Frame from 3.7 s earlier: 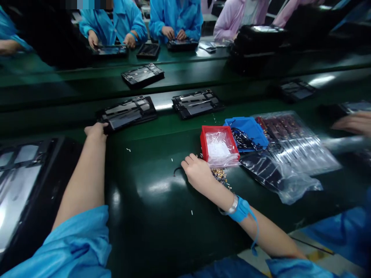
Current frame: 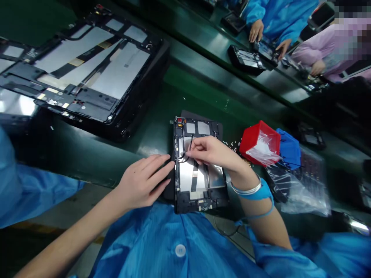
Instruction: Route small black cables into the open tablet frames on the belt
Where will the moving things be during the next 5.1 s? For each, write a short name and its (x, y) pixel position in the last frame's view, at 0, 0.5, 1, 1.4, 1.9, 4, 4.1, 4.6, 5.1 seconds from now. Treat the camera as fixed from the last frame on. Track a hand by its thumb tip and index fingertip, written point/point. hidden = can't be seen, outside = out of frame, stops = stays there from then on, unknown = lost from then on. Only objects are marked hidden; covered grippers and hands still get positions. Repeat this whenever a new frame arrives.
open black tablet frame: (199, 164) (199, 164) (199, 164) (199, 164) (199, 164) hidden (215, 76) (201, 56) (201, 56)
small black cable: (187, 152) (183, 154) (184, 152) (185, 150) (184, 147) hidden (201, 65) (195, 51) (195, 51)
left hand: (165, 178)/(172, 165) (169, 175)/(175, 164) (173, 173)/(176, 164) (178, 176)/(182, 159) (180, 176)/(185, 159) unknown
right hand: (184, 154)/(192, 158) (181, 148)/(188, 154) (186, 143)/(190, 144) (187, 143)/(190, 144) (187, 142)/(187, 144) (307, 174)/(304, 171) (314, 171)/(312, 168) (281, 141)/(279, 134) (296, 135)/(294, 137)

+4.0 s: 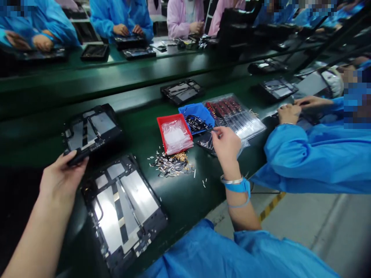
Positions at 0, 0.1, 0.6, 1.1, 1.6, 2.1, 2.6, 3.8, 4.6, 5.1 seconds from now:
open black tablet frame: hidden (90, 123) (58, 123) stops
small black cable: hidden (70, 126) (53, 121) (53, 121) hidden hidden hidden hidden hidden hidden
small black cable: hidden hidden hidden hidden (218, 93) (210, 118) (204, 155) (158, 196) (148, 179) (144, 175)
right hand: (212, 133)/(210, 131) (214, 126)/(213, 124) (188, 119)/(184, 114) (190, 108)/(190, 110) (216, 81)/(214, 88) (211, 111)/(210, 114) (208, 154)/(209, 154) (164, 196)/(165, 199) (160, 154)/(158, 156) (143, 177)/(146, 180)

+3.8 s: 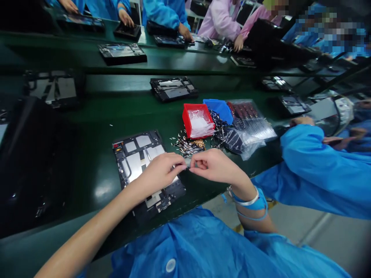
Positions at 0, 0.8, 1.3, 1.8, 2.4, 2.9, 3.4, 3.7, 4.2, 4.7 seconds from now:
open black tablet frame: (173, 88) (173, 88) (173, 88) (173, 88) (154, 84) (155, 81) (156, 93) (127, 157) (155, 178) (155, 178)
small black cable: (188, 165) (182, 148) (179, 145) (181, 149) (192, 135) (196, 133) (195, 139) (201, 139) (129, 186) (118, 179)
left hand: (186, 165)/(187, 170) (177, 153)/(181, 151) (174, 158)/(182, 149) (176, 154)/(182, 150) (142, 105)/(130, 90) (137, 87)/(136, 90) (142, 90)/(142, 91) (134, 192)/(122, 195) outside/(179, 252) (116, 212)/(116, 193)
right hand: (192, 167)/(194, 169) (198, 129)/(194, 132) (180, 145)/(180, 150) (201, 121)/(198, 115) (197, 139)/(192, 137) (203, 144)/(195, 140) (198, 139)/(194, 141) (202, 136)/(203, 136) (132, 187)/(136, 176) (129, 178)/(124, 175)

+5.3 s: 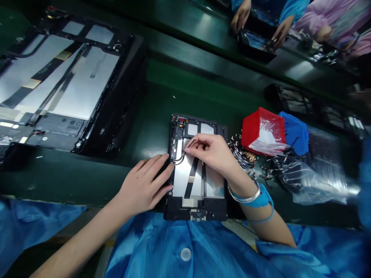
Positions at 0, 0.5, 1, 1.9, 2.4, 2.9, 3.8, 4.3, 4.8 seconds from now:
open black tablet frame: (197, 168) (197, 168) (197, 168) (190, 172) (186, 105) (183, 48) stops
small black cable: (181, 156) (182, 156) (183, 149) (161, 145) (162, 95) (164, 40) stops
small black cable: hidden hidden hidden hidden (276, 177) (270, 180) (267, 179) (262, 161) (257, 151)
left hand: (170, 182)/(173, 165) (175, 188)/(178, 166) (180, 190)/(178, 171) (175, 205)/(176, 171) unknown
right hand: (184, 150)/(185, 150) (184, 149)/(186, 150) (183, 148)/(184, 148) (219, 177)/(218, 161) (280, 182)/(269, 181) (275, 186)/(269, 185) (283, 185)/(271, 188) (268, 166)/(264, 155) (272, 149)/(261, 147)

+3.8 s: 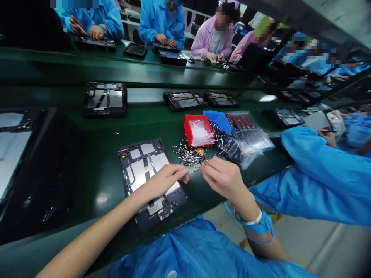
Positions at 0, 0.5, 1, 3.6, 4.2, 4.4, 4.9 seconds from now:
open black tablet frame: (185, 100) (185, 100) (185, 100) (178, 103) (164, 157) (156, 185) (156, 185)
small black cable: (195, 168) (184, 158) (181, 152) (201, 149) (187, 158) (153, 180) (125, 189)
left hand: (189, 170)/(188, 183) (187, 160)/(186, 163) (179, 156)/(181, 154) (177, 94)/(174, 92) unknown
right hand: (204, 167)/(202, 173) (189, 159)/(183, 153) (187, 146)/(183, 147) (208, 149)/(202, 146) (186, 152)/(189, 150) (154, 172)/(157, 166) (124, 182)/(123, 180)

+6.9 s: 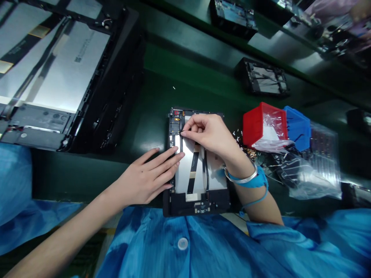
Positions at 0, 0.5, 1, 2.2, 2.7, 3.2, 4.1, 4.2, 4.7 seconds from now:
small black cable: hidden hidden hidden (256, 172) (268, 174) (253, 166) (247, 160) (246, 160) (248, 165)
left hand: (173, 183)/(179, 163) (174, 183)/(180, 163) (170, 169)/(175, 147) unknown
right hand: (182, 133)/(184, 134) (183, 133)/(183, 134) (230, 159)/(230, 152) (259, 177)/(252, 178) (268, 177)/(258, 178) (261, 171)/(256, 171) (257, 161)/(250, 162) (255, 160)/(249, 161) (253, 164)/(249, 167)

